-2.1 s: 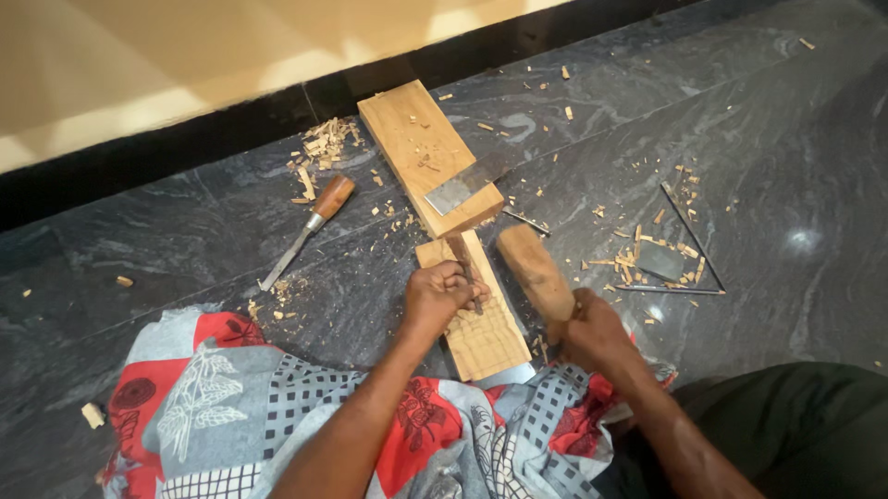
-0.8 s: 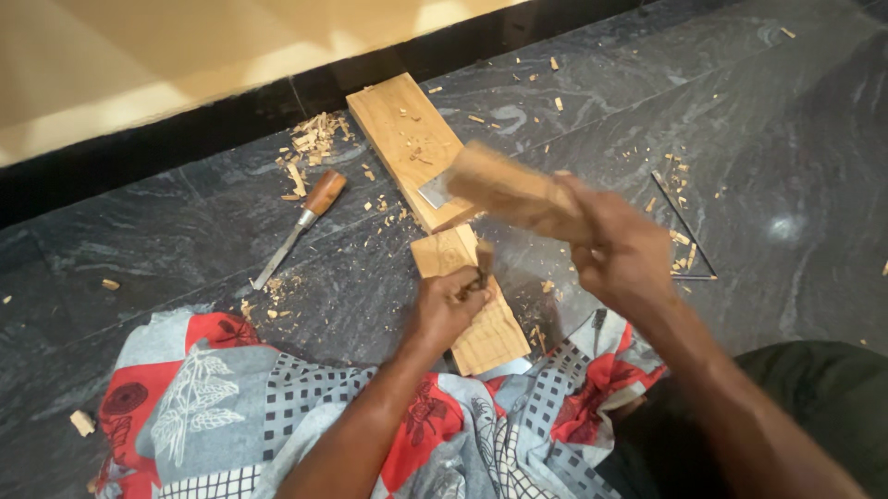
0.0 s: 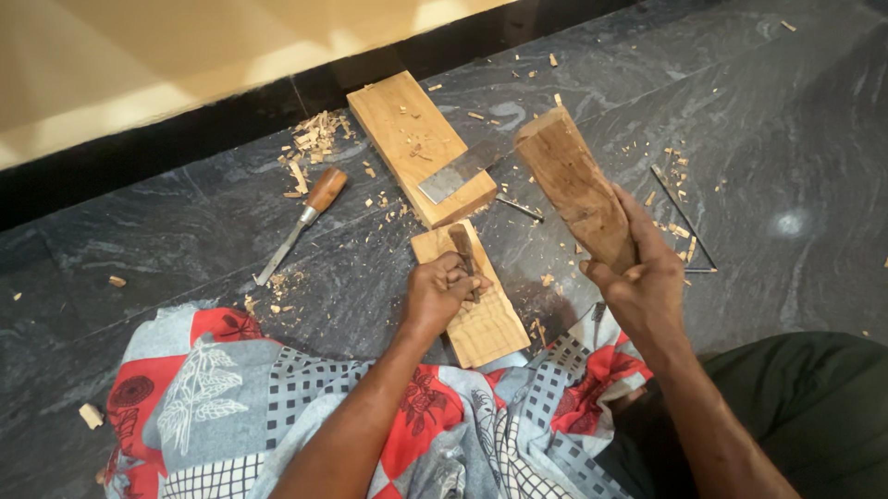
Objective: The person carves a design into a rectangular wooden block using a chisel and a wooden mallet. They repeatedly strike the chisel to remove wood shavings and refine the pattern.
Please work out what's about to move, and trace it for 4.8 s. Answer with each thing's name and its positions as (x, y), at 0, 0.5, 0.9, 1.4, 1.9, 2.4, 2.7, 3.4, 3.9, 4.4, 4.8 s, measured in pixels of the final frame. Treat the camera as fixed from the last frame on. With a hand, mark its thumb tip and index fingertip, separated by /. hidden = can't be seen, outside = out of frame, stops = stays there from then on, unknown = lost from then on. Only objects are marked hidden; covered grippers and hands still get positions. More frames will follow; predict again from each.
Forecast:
wooden block mallet: (580, 193) (521, 188) (509, 221) (637, 190) (621, 184) (510, 234) (588, 209) (626, 187) (612, 176) (607, 141) (603, 159)
small carving chisel with dark wooden handle: (468, 262) (471, 271) (481, 283) (459, 264) (469, 265) (483, 275) (449, 259) (471, 262) (478, 257) (475, 261) (483, 261)
left hand: (474, 279)/(476, 278) (476, 291)/(478, 287) (481, 301)/(485, 286) (473, 276)/(474, 274) (479, 280)/(479, 282) (487, 289)/(488, 285) (464, 270)/(465, 271) (481, 279)/(484, 277) stops
right hand: (581, 264)/(613, 187) (578, 238)/(567, 167) (586, 259)/(557, 202) (609, 265)/(635, 214) (600, 264)/(638, 196) (591, 266)/(558, 215) (609, 275)/(634, 205) (616, 264)/(652, 194) (604, 261)/(646, 180) (606, 237)/(646, 151) (597, 248)/(642, 166)

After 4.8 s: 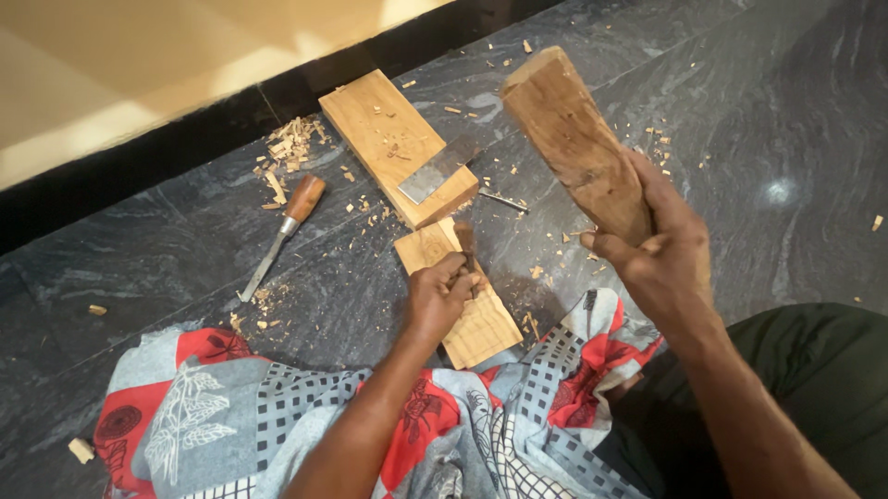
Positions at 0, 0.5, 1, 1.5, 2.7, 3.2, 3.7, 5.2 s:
wooden block mallet: (580, 146) (503, 188) (599, 167) (599, 157) (571, 182) (643, 158) (625, 160) (512, 205)
right hand: (580, 239)/(621, 150) (562, 219)/(541, 168) (596, 243)/(636, 167) (598, 237)/(635, 157) (617, 245)/(627, 176) (623, 239)/(653, 175) (608, 241)/(649, 167) (575, 225)/(543, 178)

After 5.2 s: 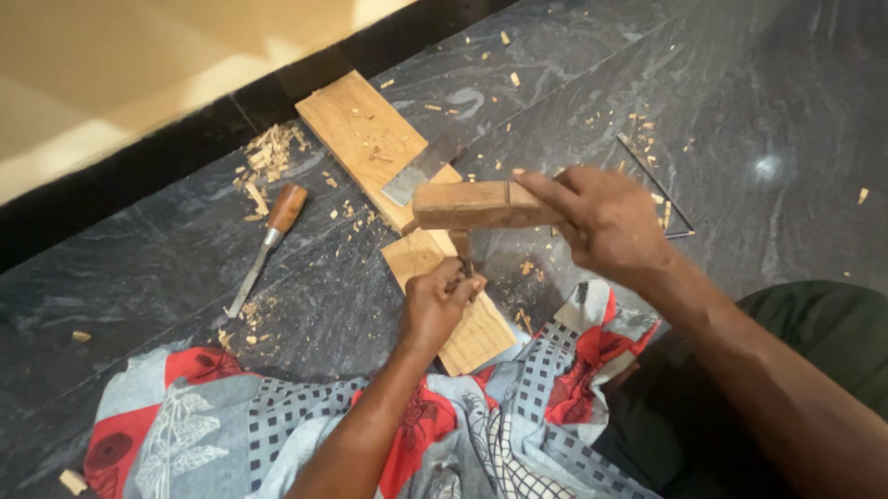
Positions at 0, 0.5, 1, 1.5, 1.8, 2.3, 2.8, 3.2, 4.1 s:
wooden block mallet: (491, 205) (601, 136) (591, 136) (496, 159) (489, 180) (539, 160) (571, 143) (550, 148) (486, 189)
right hand: (557, 222)/(521, 176) (601, 213)/(635, 135) (590, 216)/(626, 139) (549, 213)/(541, 136) (551, 205)/(525, 156) (573, 220)/(586, 147) (588, 218)/(618, 139) (573, 221)/(596, 140) (551, 214)/(521, 165)

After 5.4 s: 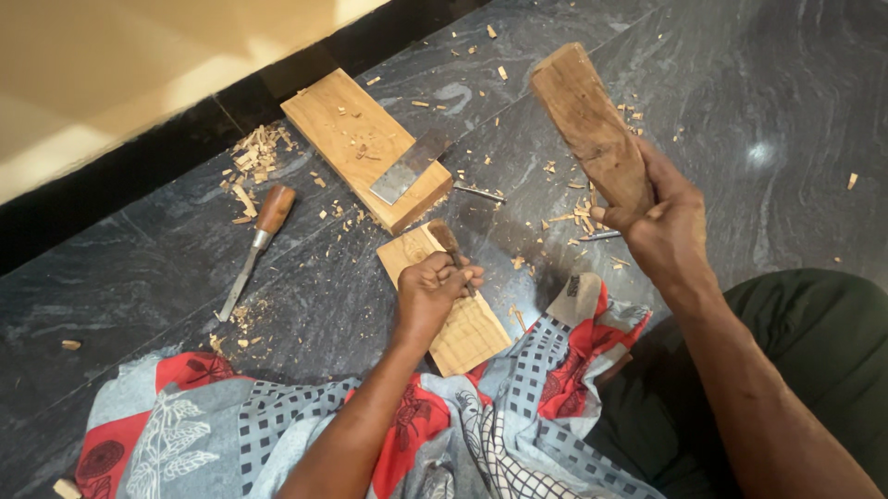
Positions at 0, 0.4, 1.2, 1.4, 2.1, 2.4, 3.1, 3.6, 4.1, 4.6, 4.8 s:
wooden block mallet: (594, 132) (560, 141) (477, 191) (478, 183) (477, 172) (541, 154) (512, 195) (552, 159) (539, 163) (503, 192) (503, 198)
right hand: (591, 212)/(619, 135) (568, 218)/(592, 136) (551, 201)/(495, 160) (542, 197)/(498, 153) (531, 211)/(503, 159) (568, 224)/(582, 144) (569, 230)/(543, 171) (584, 228)/(594, 149) (568, 231)/(583, 149) (563, 228)/(538, 168) (564, 234)/(538, 178)

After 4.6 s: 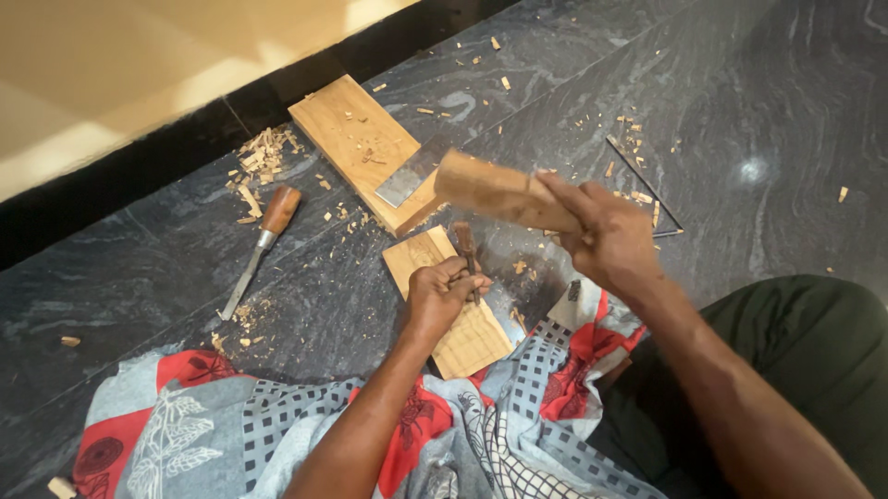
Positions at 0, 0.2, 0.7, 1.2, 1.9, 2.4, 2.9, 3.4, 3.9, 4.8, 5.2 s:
wooden block mallet: (509, 194) (509, 200) (567, 201) (561, 202) (577, 232) (573, 244) (583, 236) (579, 241) (531, 274) (586, 234) (580, 235)
small carving chisel with dark wooden handle: (470, 259) (470, 261) (422, 245) (465, 263) (481, 284) (446, 265) (462, 267) (463, 267) (482, 290) (449, 265) (465, 271)
left hand: (479, 278)/(482, 274) (477, 279)/(480, 275) (435, 257)/(436, 250) (476, 286)/(477, 280) (488, 297)/(490, 290) (462, 278)/(466, 277) (475, 288)/(479, 284) (475, 283)/(479, 280) (488, 296)/(489, 290) (467, 282)/(465, 283) (473, 287)/(474, 281)
right hand: (567, 230)/(545, 171) (568, 236)/(544, 181) (584, 269)/(598, 200) (578, 272)/(595, 204) (598, 289)/(626, 230) (586, 305)/(607, 259) (591, 303)/(612, 257) (587, 305)/(610, 257) (571, 322)/(577, 272) (588, 296)/(609, 264) (587, 299)/(609, 259)

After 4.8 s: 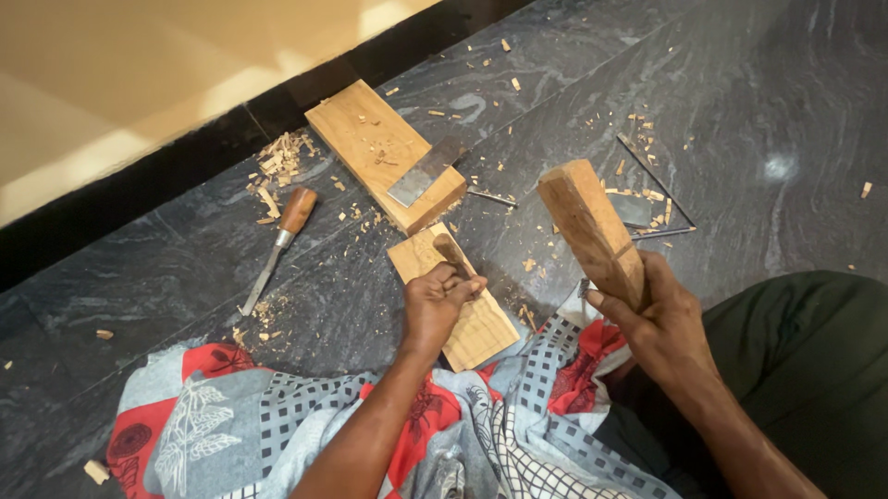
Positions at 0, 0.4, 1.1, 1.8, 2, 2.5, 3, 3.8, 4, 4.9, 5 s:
wooden block mallet: (594, 236) (588, 237) (583, 237) (574, 242) (574, 240) (521, 249) (577, 239) (557, 240) (556, 240) (555, 224) (568, 224)
small carving chisel with dark wooden handle: (459, 266) (475, 273) (444, 264) (454, 263) (458, 263) (472, 278) (421, 253) (450, 262) (460, 262) (433, 259) (426, 259)
left hand: (477, 283)/(476, 284) (483, 288)/(484, 283) (458, 273)/(458, 273) (472, 280)/(467, 283) (475, 279)/(472, 278) (479, 290)/(479, 285) (441, 267)/(442, 260) (467, 282)/(469, 278) (474, 279)/(473, 274) (449, 272)/(453, 272) (448, 273)/(449, 268)
right hand: (596, 298)/(617, 266) (594, 300)/(616, 260) (589, 298)/(617, 262) (582, 302)/(605, 264) (583, 300)/(603, 264) (554, 304)/(565, 253) (583, 297)/(606, 263) (566, 295)/(587, 265) (566, 296)/(584, 263) (570, 283)/(593, 248) (574, 280)/(599, 240)

